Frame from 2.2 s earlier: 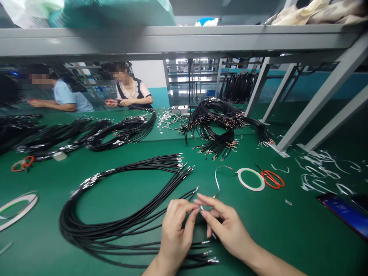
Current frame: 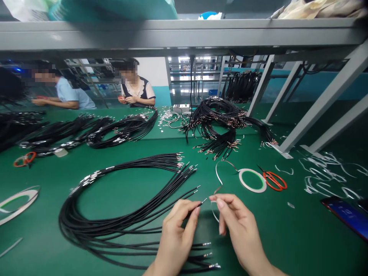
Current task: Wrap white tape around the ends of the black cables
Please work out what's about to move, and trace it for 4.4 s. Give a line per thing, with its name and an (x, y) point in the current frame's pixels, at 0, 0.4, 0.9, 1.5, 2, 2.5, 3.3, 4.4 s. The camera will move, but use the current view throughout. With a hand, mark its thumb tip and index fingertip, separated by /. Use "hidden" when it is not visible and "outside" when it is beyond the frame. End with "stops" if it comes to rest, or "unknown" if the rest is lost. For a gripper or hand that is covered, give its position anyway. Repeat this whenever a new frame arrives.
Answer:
left hand: (198, 214)/(204, 206) (197, 215)/(199, 202) (199, 218)/(204, 209) (200, 218)/(207, 207) (200, 216)/(206, 206) (202, 208)/(202, 210) (201, 209)/(200, 204) (201, 207)/(201, 214)
right hand: (218, 202)/(215, 200) (208, 208)/(206, 214) (208, 207)/(210, 218) (209, 205)/(210, 217) (208, 207)/(208, 216) (205, 210)/(200, 212) (205, 209)/(205, 214) (206, 209)/(204, 217)

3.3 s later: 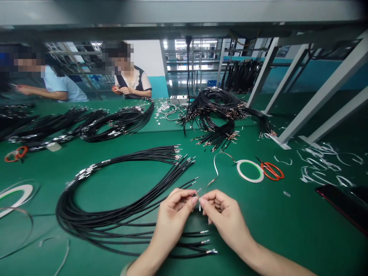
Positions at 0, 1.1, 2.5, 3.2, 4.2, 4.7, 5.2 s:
left hand: (197, 200)/(197, 195) (198, 198)/(198, 205) (199, 199)/(197, 202) (196, 199)/(196, 213) (197, 199)/(198, 207) (199, 200)/(199, 209) (201, 204)/(192, 193)
right hand: (202, 200)/(201, 205) (202, 200)/(201, 207) (201, 198)/(201, 204) (200, 198)/(198, 203) (199, 198)/(197, 201) (204, 190)/(202, 194) (202, 193)/(207, 175)

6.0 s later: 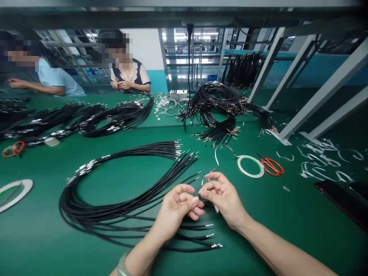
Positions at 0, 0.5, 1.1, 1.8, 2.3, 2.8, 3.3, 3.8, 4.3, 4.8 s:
white tape strip: (212, 171) (210, 177) (214, 171) (210, 173) (204, 179) (212, 179) (212, 179) (214, 181) (215, 182) (213, 173)
black cable: (198, 197) (198, 198) (202, 229) (202, 229) (202, 229) hidden hidden hidden hidden hidden
black cable: (187, 182) (187, 182) (187, 182) (193, 192) (188, 196) (187, 199) (189, 200) (186, 200) (186, 201) (188, 188)
left hand: (200, 198)/(194, 193) (200, 197)/(195, 192) (207, 216)/(208, 214) (190, 192)/(192, 197) (197, 195)/(196, 190) (200, 197)/(203, 203) (202, 201)/(203, 200) (192, 197)/(197, 187) (193, 198)/(198, 196) (191, 194)/(196, 185)
right hand: (203, 190)/(206, 176) (205, 188)/(208, 173) (218, 175)/(215, 170) (205, 182)/(210, 171) (208, 185)/(203, 174) (203, 193)/(196, 182) (203, 194)/(194, 188) (200, 198)/(191, 197) (200, 198)/(194, 191) (209, 184)/(208, 188)

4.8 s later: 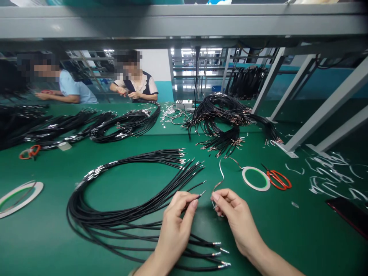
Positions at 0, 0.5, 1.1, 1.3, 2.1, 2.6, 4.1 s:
black cable: (195, 199) (200, 203) (203, 203) (203, 203) (197, 202) (202, 206) (206, 203)
left hand: (196, 204)/(201, 196) (199, 209)/(203, 198) (200, 213)/(209, 205) (200, 212)/(207, 205) (196, 209)/(193, 200) (200, 214)/(206, 206) (201, 214)/(209, 200)
right hand: (215, 194)/(213, 199) (210, 204)/(209, 209) (211, 201)/(211, 210) (213, 201)/(213, 208) (211, 216)/(209, 217) (213, 203)/(214, 211) (210, 203)/(214, 211)

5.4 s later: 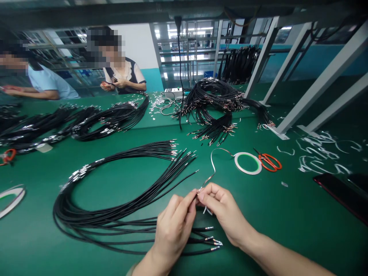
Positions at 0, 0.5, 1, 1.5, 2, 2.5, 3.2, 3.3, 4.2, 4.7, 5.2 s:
left hand: (191, 206)/(198, 191) (191, 203)/(197, 191) (194, 197)/(195, 192) (192, 194)/(194, 194) (192, 191)/(192, 197) (193, 195)/(191, 190) (192, 193)/(192, 196) (191, 193)/(192, 197) (196, 196)/(192, 195) (193, 194)/(192, 198) (189, 193)/(190, 206)
right hand: (199, 192)/(203, 201) (198, 192)/(198, 199) (195, 193)/(195, 197) (196, 195)/(194, 201) (193, 197)/(191, 198) (196, 194)/(196, 199) (196, 195)/(195, 201) (195, 195)/(195, 200) (196, 193)/(196, 198) (194, 194)/(194, 198) (194, 195)/(191, 197)

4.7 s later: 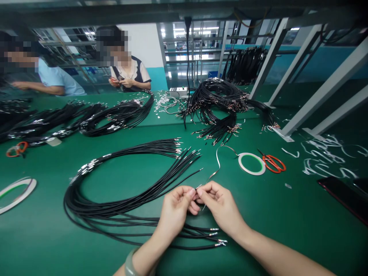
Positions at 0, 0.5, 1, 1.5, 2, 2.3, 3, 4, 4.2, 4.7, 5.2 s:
black cable: (195, 191) (194, 191) (194, 192) (198, 194) (198, 195) (197, 193) (202, 205) hidden hidden hidden hidden
left hand: (198, 190)/(197, 194) (195, 189)/(195, 202) (195, 190)/(198, 204) (200, 196)/(202, 199) (198, 198)/(201, 199) (198, 194)/(197, 197) (206, 210)/(206, 213) (198, 192)/(196, 191) (198, 192)/(197, 194) (196, 193)/(199, 193) (189, 184)/(190, 178)
right hand: (200, 190)/(199, 194) (199, 191)/(196, 193) (198, 191)/(197, 194) (212, 175)/(208, 180) (202, 185)/(205, 183) (201, 191)/(205, 181) (206, 189)/(207, 172) (199, 195)/(191, 186) (200, 197)/(192, 183) (199, 194)/(192, 183) (207, 181)/(204, 182)

